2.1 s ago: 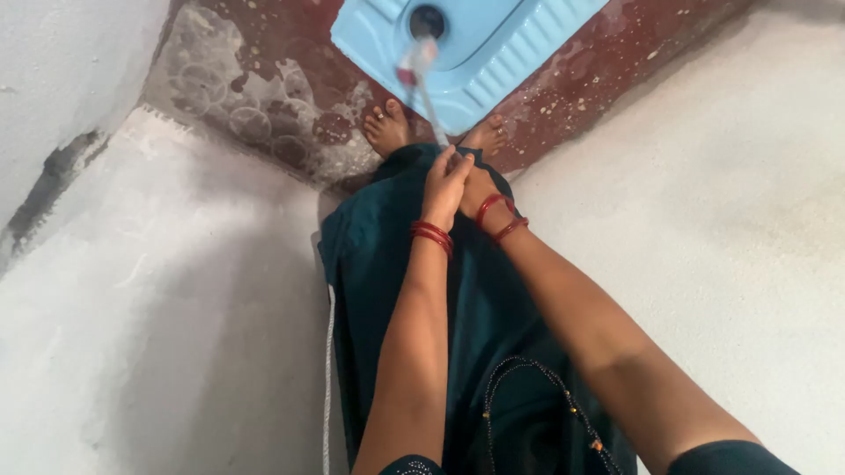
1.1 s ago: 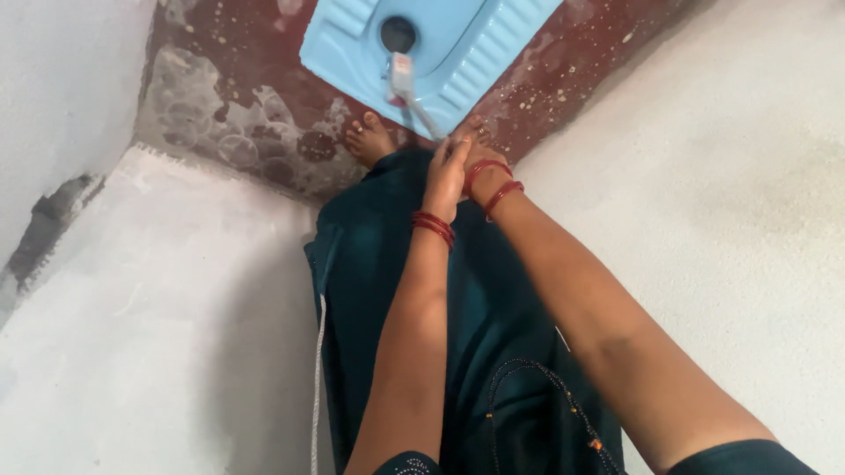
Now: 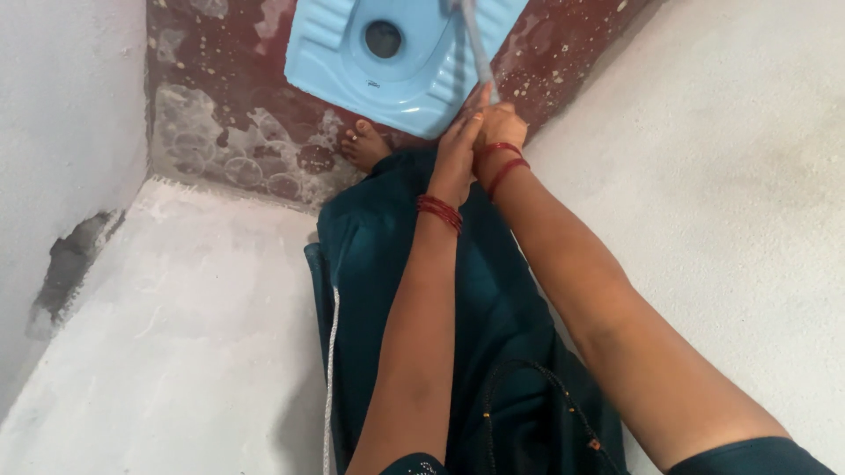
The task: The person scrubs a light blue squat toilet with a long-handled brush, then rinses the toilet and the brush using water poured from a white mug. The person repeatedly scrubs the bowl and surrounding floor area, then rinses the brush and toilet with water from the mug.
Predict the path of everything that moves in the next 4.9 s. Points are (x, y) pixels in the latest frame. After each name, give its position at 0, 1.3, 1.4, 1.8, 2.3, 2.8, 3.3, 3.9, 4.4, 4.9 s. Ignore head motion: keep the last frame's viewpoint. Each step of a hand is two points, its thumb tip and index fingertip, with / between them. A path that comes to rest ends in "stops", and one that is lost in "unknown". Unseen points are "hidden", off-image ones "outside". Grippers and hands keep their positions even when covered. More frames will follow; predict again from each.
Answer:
long-handled toilet brush: (478, 47) (464, 28) (500, 7) (461, 42) (389, 121) outside outside outside outside outside
left hand: (476, 115)/(482, 95) (502, 62)/(509, 59) (507, 48)/(517, 43) (492, 95)/(494, 90) (463, 140)/(449, 146) (472, 57)/(432, 36) (496, 57)/(445, 23) (513, 36)/(457, 1) (509, 35)/(458, 3) (504, 47)/(453, 9)
right hand: (481, 156)/(493, 95) (495, 89)/(505, 81) (506, 66)/(515, 61) (487, 152)/(489, 124) (453, 173)/(452, 166) (437, 56)/(436, 56) (453, 50)/(449, 45) (461, 33)/(456, 37) (470, 12)/(468, 21) (464, 19)/(463, 31)

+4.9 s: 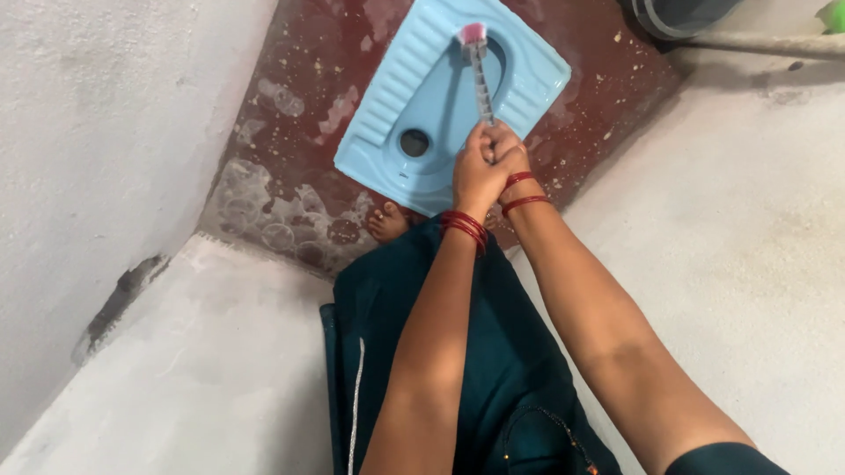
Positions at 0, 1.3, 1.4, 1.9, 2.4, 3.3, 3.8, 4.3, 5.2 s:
long-handled toilet brush: (481, 82) (441, 63) (448, 66) (514, 86) (457, 61) (477, 74) (505, 97) (463, 76) (453, 98)
left hand: (521, 154)/(485, 124) (466, 139)/(468, 140) (469, 136)/(471, 135) (489, 148)/(487, 146) (467, 132)/(468, 127) (461, 152)/(464, 140) (482, 173)/(481, 171) (466, 153)/(466, 150) (454, 180)/(463, 169)
right hand: (489, 130)/(487, 138) (465, 144)/(470, 123) (466, 143)/(470, 121) (489, 147)/(485, 151) (473, 133)/(476, 113) (467, 152)/(481, 124) (494, 161)/(484, 175) (469, 156)/(477, 131) (463, 179)/(471, 144)

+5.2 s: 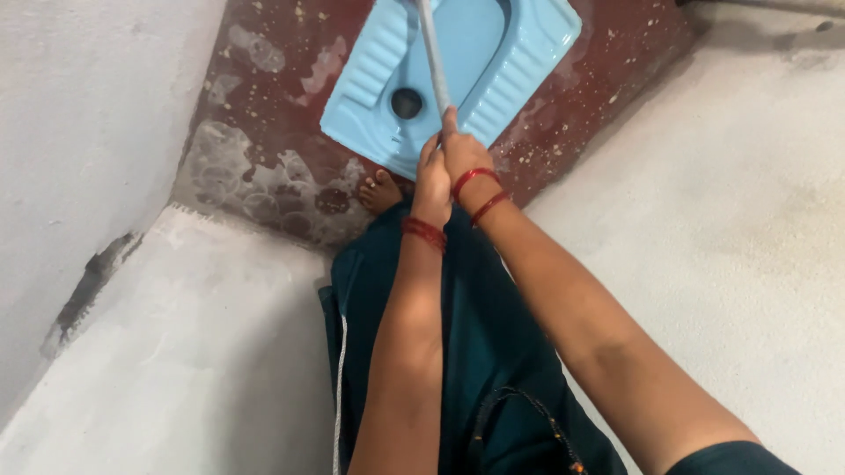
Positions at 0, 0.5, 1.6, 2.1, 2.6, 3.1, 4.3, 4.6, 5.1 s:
long-handled toilet brush: (433, 53) (431, 62) (438, 94) (384, 115) (386, 163) (401, 118) (383, 129) (398, 103) (387, 171)
left hand: (438, 147)/(448, 134) (448, 148)/(436, 129) (465, 189)/(448, 168) (430, 211)/(409, 194) (430, 249)/(413, 234) (428, 195)/(407, 178) (410, 212)/(390, 196) (426, 182)/(403, 166) (411, 255)/(397, 241)
right hand: (447, 146)/(455, 106) (436, 147)/(450, 111) (436, 174)/(431, 160) (408, 206)/(411, 178) (410, 247)/(414, 221) (389, 195)/(391, 169) (378, 209)/(378, 184) (391, 185)/(388, 163) (395, 249)/(396, 228)

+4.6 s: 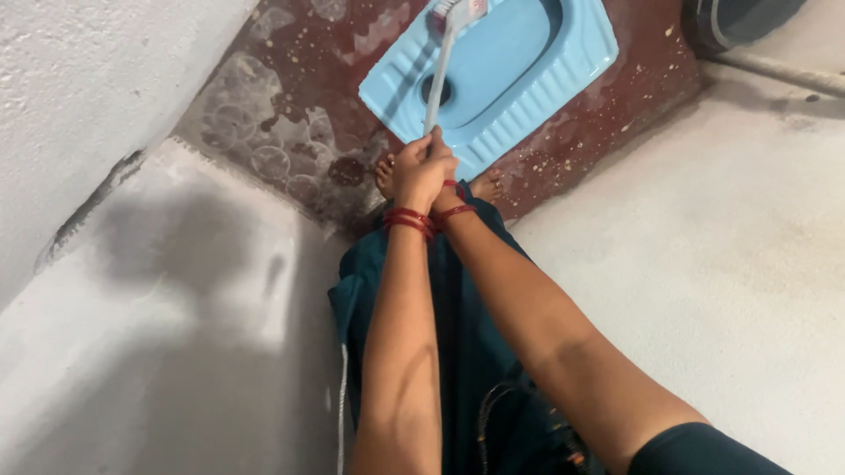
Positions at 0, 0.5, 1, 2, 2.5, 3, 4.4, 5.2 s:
long-handled toilet brush: (441, 66) (410, 136) (435, 85) (427, 107) (386, 156) (416, 192) (493, 173) (518, 141)
left hand: (453, 155)/(430, 134) (421, 228)/(405, 212) (448, 172)/(427, 153) (427, 190)/(415, 173) (405, 239)/(389, 228) (425, 250)/(412, 237) (481, 221)/(477, 216) (502, 207)/(492, 192)
right hand: (408, 153)/(409, 130) (396, 222)/(400, 200) (415, 167)/(418, 146) (396, 188)/(397, 169) (379, 241)/(388, 225) (396, 246)/(400, 243) (445, 215)/(442, 217) (470, 197)/(481, 185)

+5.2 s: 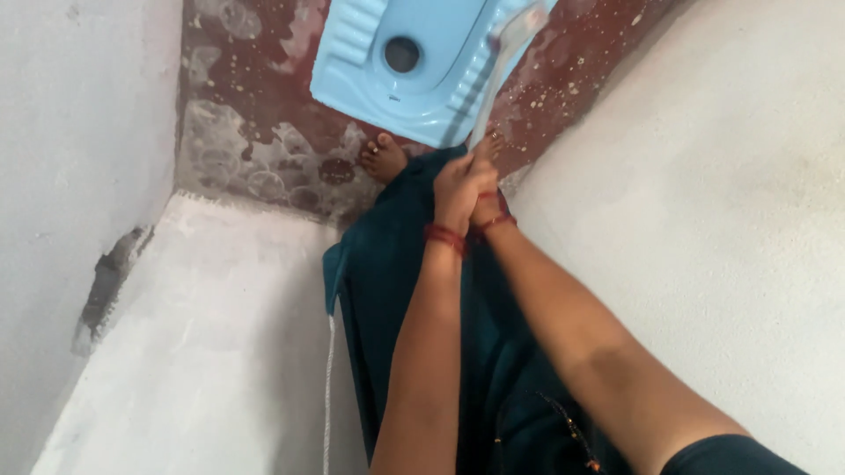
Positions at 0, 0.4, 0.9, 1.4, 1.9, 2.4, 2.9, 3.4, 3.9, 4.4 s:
long-handled toilet brush: (492, 83) (485, 95) (501, 67) (441, 133) (474, 57) (469, 58) (451, 77) (472, 35) (449, 66) (404, 126)
left hand: (491, 164)/(480, 150) (486, 186)/(473, 173) (496, 155)/(487, 139) (472, 190)/(475, 180) (484, 122)/(494, 123) (489, 135)/(479, 127) (470, 153)/(462, 153) (495, 96)/(475, 83) (489, 151)/(475, 136) (466, 189)/(449, 185)
right hand: (462, 160)/(471, 143) (457, 182)/(465, 167) (470, 145)/(473, 134) (453, 190)/(458, 187) (473, 145)/(486, 113) (468, 136)/(476, 123) (459, 138)/(464, 153) (465, 98)/(458, 109) (464, 157)/(467, 127) (444, 175)/(443, 165)

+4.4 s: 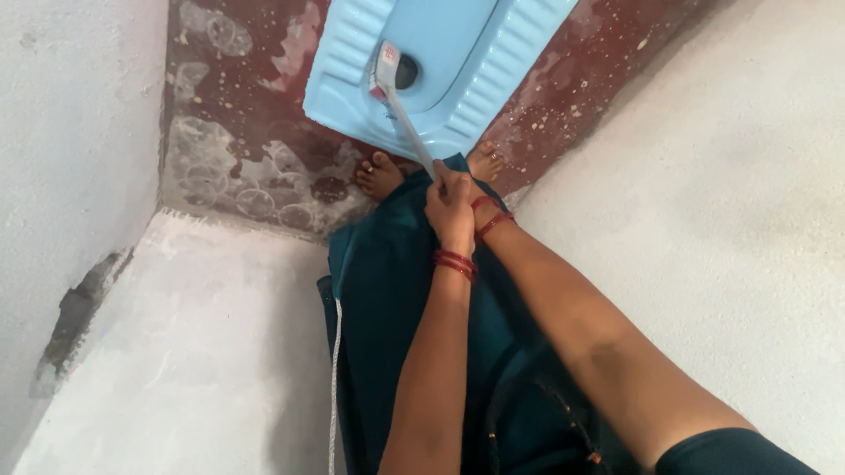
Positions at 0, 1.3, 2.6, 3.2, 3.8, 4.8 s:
long-handled toilet brush: (403, 113) (419, 110) (419, 122) (436, 112) (405, 119) (401, 108)
left hand: (464, 176)/(447, 174) (437, 145)/(461, 135) (436, 182)/(447, 167) (479, 185)/(460, 156) (468, 178)/(441, 161) (459, 175)/(432, 154)
right hand: (443, 166)/(442, 156) (450, 158)/(452, 152) (448, 195)/(448, 172) (443, 168)/(446, 150) (435, 183)/(433, 170) (426, 173)/(423, 167)

